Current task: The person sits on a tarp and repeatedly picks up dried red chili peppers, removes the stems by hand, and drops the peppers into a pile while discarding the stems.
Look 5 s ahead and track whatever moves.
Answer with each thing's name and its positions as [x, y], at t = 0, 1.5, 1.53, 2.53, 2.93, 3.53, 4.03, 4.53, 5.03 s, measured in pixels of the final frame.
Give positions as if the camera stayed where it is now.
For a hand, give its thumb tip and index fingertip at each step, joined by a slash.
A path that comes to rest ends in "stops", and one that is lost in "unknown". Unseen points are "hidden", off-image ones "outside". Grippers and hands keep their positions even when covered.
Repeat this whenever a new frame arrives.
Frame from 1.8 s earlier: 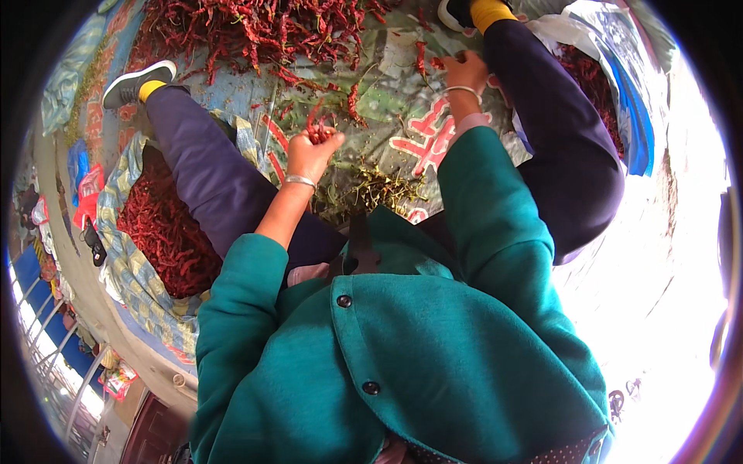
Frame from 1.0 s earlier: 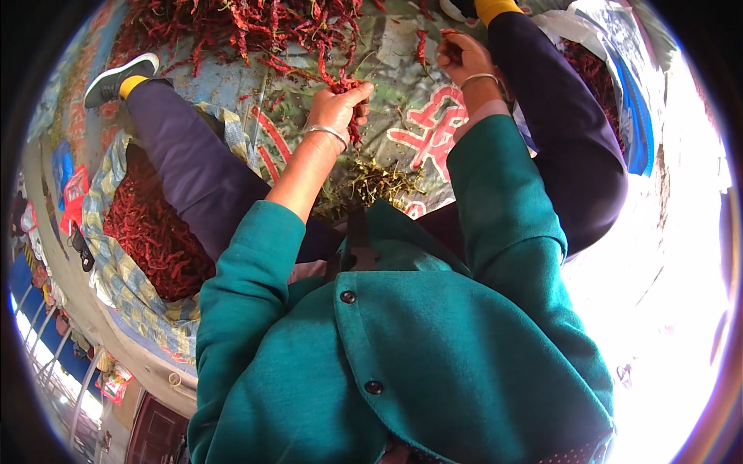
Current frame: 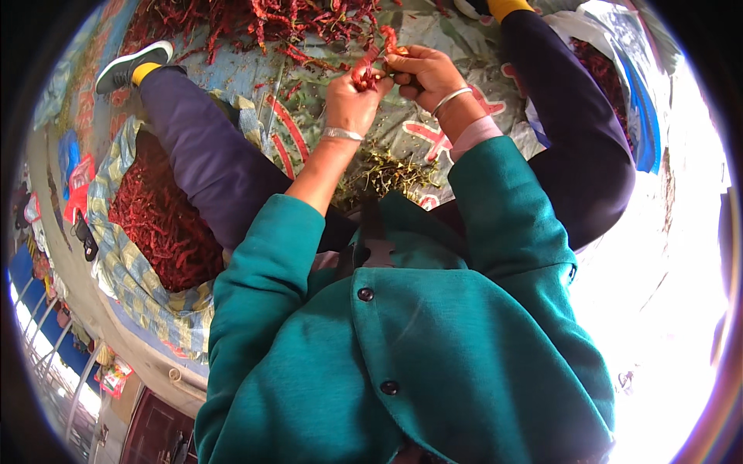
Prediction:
bunch of dried red chilies: [366, 78] [325, 119] [321, 119] [280, 107] [266, 114] [262, 111] [267, 117] [276, 119] [138, 233]
dried red chili: [386, 107] [386, 107] [386, 107] [273, 89] hidden hidden hidden hidden hidden
dried red chili: hidden hidden hidden hidden hidden [298, 59] [303, 81] stops
left hand: [388, 82]/[380, 80] [354, 126]/[346, 122] [347, 124]/[341, 120] [307, 98]/[303, 96] [282, 101]/[283, 101] [281, 102]/[278, 103] [286, 107]/[283, 109] [303, 113]/[300, 112] [152, 224]/[138, 223]
right hand: [387, 57]/[389, 55] [390, 61]/[374, 54] [387, 63]/[372, 56] [319, 106]/[317, 109] [330, 116]/[323, 113] [322, 67]/[325, 59] [339, 86]/[335, 79] [298, 95]/[295, 94] [538, 1]/outside

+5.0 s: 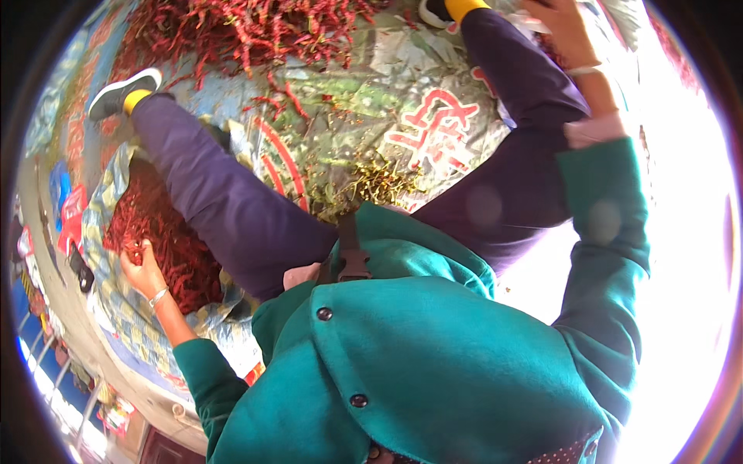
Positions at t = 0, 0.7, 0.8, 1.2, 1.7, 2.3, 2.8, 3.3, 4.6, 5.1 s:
bunch of dried red chilies: hidden hidden hidden hidden hidden [307, 145] hidden hidden [299, 131] [271, 125]
dried red chili: [295, 102] [295, 102] [292, 96] [287, 117] [299, 144] hidden hidden hidden hidden hidden
left hand: [147, 242]/[134, 242] [231, 140]/[228, 129] [268, 124]/[269, 117] [300, 128]/[300, 128] [304, 130]/[306, 131] [317, 145]/[321, 143] [316, 143]/[316, 145] [311, 132]/[315, 133] [316, 128]/[311, 122] [282, 117]/[281, 117]
right hand: [501, 5]/outside [324, 87]/[334, 78] [306, 108]/[316, 99] [310, 135]/[310, 131] [301, 112]/[304, 114] [313, 134]/[314, 131] [323, 146]/[325, 142] [321, 119]/[322, 121] [334, 111]/[329, 105] [304, 120]/[303, 117]

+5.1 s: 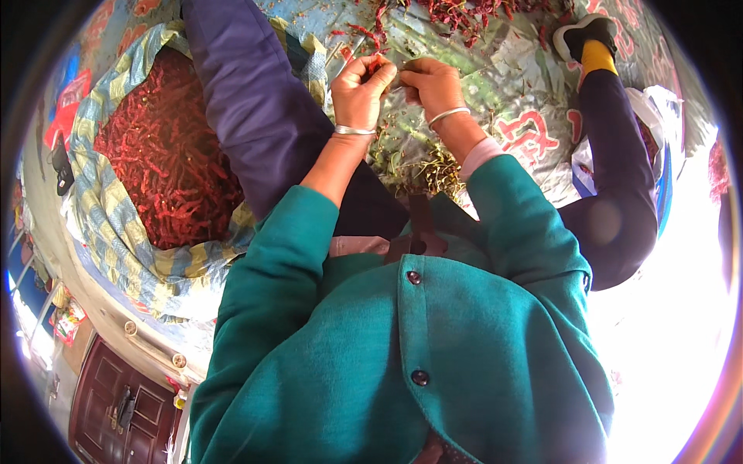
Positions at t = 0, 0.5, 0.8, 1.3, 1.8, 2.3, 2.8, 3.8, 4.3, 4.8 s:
bunch of dried red chilies: [373, 67] [343, 62] [344, 64] [338, 73] [332, 70] [352, 57] [406, 56] [481, 215] [544, 162] [409, 49]
dark red chili: hidden [381, 15] [381, 15] [381, 15] [382, 13] [400, 87] [513, 95] hidden hidden hidden
left hand: [391, 65]/[389, 64] [354, 61]/[353, 58] [365, 61]/[360, 61] [356, 67]/[353, 68] [342, 65]/[348, 65] [378, 51]/[377, 59] [435, 58]/[435, 64] [520, 215]/[519, 214] [562, 182]/[559, 184] [436, 55]/[438, 58]
right hand: [402, 76]/[399, 71] [381, 46]/[386, 41] [388, 54]/[393, 49] [390, 51]/[389, 43] [372, 32]/[386, 21] [398, 75]/[392, 62] [514, 106]/[502, 89] [631, 203]/[640, 193] [662, 197]/[665, 181] outside

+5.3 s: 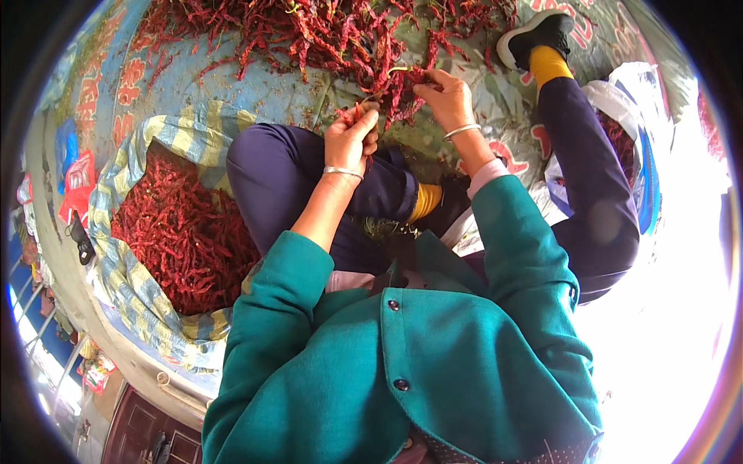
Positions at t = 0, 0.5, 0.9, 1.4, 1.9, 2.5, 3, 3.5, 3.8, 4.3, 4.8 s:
bunch of dried red chilies: [352, 115] [373, 128] [380, 130] [368, 128] [368, 126] [380, 141] [356, 126] [351, 105] [364, 107] [367, 110] [365, 123]
left hand: [373, 112]/[374, 106] [394, 129]/[392, 124] [395, 134]/[389, 131] [373, 116]/[378, 116] [381, 117]/[389, 123] [396, 141]/[398, 144] [366, 113]/[368, 114] [378, 98]/[373, 88] [367, 97]/[369, 96] [365, 91]/[373, 89] [385, 117]/[385, 116]
right hand: [414, 90]/[418, 79] [399, 123]/[399, 109] [420, 113]/[417, 114] [396, 86]/[408, 86] [406, 141]/[400, 128] [418, 110]/[418, 102] [401, 88]/[385, 80] [404, 84]/[403, 65] [395, 92]/[392, 77] [418, 44]/[416, 43] [432, 89]/[429, 83]

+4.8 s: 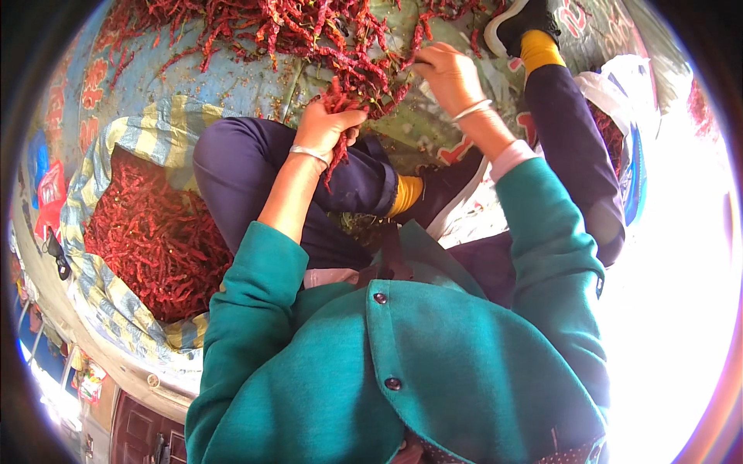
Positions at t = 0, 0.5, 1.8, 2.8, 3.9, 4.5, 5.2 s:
bunch of dried red chilies: [339, 114] [341, 107] [357, 114] [343, 110] [330, 103] [331, 110] [319, 115]
left hand: [361, 107]/[361, 105] [355, 92]/[357, 91] [368, 101]/[367, 91] [358, 95]/[357, 90] [345, 85]/[345, 87] [354, 100]/[350, 90] [330, 88]/[331, 87]
right hand: [413, 74]/[410, 68] [427, 35]/[435, 26] [389, 95]/[382, 85] [424, 46]/[425, 39] [370, 34]/[369, 26] [378, 75]/[373, 63] [393, 96]/[390, 91]

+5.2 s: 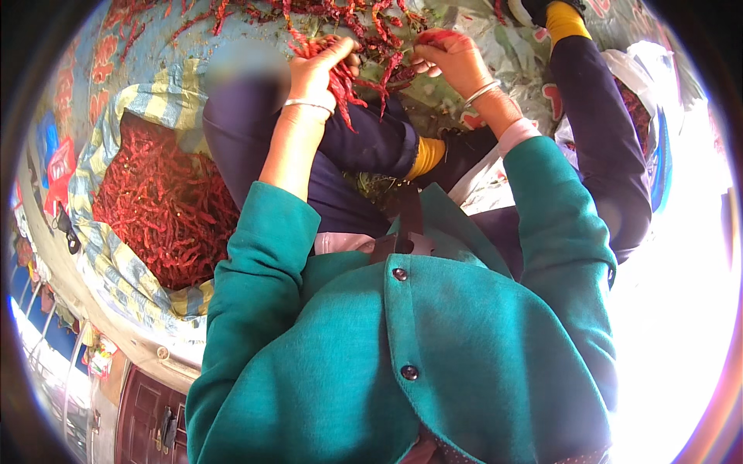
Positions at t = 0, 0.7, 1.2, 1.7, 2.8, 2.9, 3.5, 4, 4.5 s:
bunch of dried red chilies: [336, 70] [359, 69] [344, 73] [363, 77] [356, 80] [351, 79] [350, 85] [344, 85] [343, 85]
left hand: [348, 42]/[348, 41] [366, 45]/[362, 45] [350, 41]/[347, 43] [378, 54]/[373, 49] [358, 53]/[360, 54] [347, 48]/[351, 49] [354, 50]/[360, 54] [344, 55]/[340, 55] [349, 57]/[338, 53]
right hand: [414, 53]/[411, 49] [408, 48]/[404, 54] [412, 51]/[404, 42] [392, 86]/[397, 79] [412, 53]/[420, 44] [406, 54]/[416, 46] [415, 55]/[405, 50] [383, 102]/[380, 97] [380, 96]/[370, 106]

